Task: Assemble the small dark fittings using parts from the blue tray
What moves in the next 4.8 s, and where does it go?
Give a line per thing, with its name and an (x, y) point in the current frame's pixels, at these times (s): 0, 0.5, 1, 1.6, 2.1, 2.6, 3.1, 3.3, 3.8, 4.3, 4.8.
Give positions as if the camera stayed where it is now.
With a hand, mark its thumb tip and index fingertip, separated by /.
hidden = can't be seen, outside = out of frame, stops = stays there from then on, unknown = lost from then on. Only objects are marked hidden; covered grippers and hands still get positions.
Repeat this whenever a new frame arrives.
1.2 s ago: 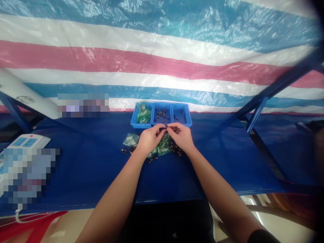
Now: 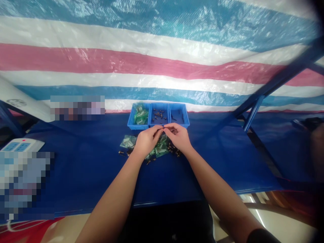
small dark fitting: (164, 128) (162, 129) (162, 129) (162, 129) (162, 129) (164, 128) (164, 128) (163, 130) (169, 132) (172, 132) hidden
left hand: (162, 131)/(163, 128) (161, 132)/(163, 130) (161, 134)/(164, 132) (162, 134)/(163, 131) (162, 133)/(164, 130) (162, 132)/(163, 129) (163, 132)/(163, 129) (157, 127)/(155, 118) (155, 127)/(157, 125) (157, 128)/(158, 126) (157, 129)/(159, 127)
right hand: (166, 130)/(164, 127) (164, 132)/(163, 127) (164, 133)/(163, 129) (164, 133)/(163, 129) (165, 132)/(163, 129) (165, 131)/(165, 128) (164, 131)/(165, 128) (166, 128)/(166, 117) (170, 134)/(167, 133) (176, 133)/(172, 131) (174, 134)/(173, 134)

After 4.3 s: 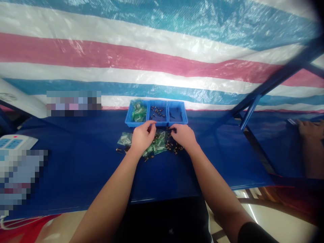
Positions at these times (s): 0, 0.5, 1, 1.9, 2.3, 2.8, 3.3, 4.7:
small dark fitting: hidden (170, 129) (164, 128) stops
left hand: (155, 125)/(156, 124) (155, 126)/(157, 124) (159, 130)/(163, 126) (160, 130)/(161, 127) stops
right hand: (174, 131)/(170, 129) (172, 131)/(171, 132) (165, 127)/(167, 129) (165, 128)/(164, 126) stops

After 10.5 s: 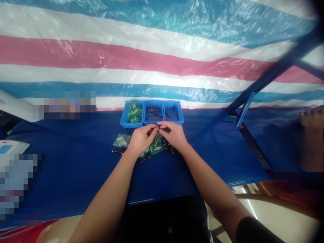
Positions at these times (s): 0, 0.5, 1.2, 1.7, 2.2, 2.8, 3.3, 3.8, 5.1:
small dark fitting: (158, 126) (157, 126) (156, 126) (157, 125) (157, 125) (158, 126) (172, 118) hidden hidden
right hand: (160, 129)/(156, 124) (159, 128)/(158, 125) (159, 128)/(158, 126) (160, 127)/(159, 125) (159, 127)/(158, 126) (160, 126)/(158, 127) (173, 118)/(173, 118) (172, 119)/(172, 116) (166, 129)/(164, 127)

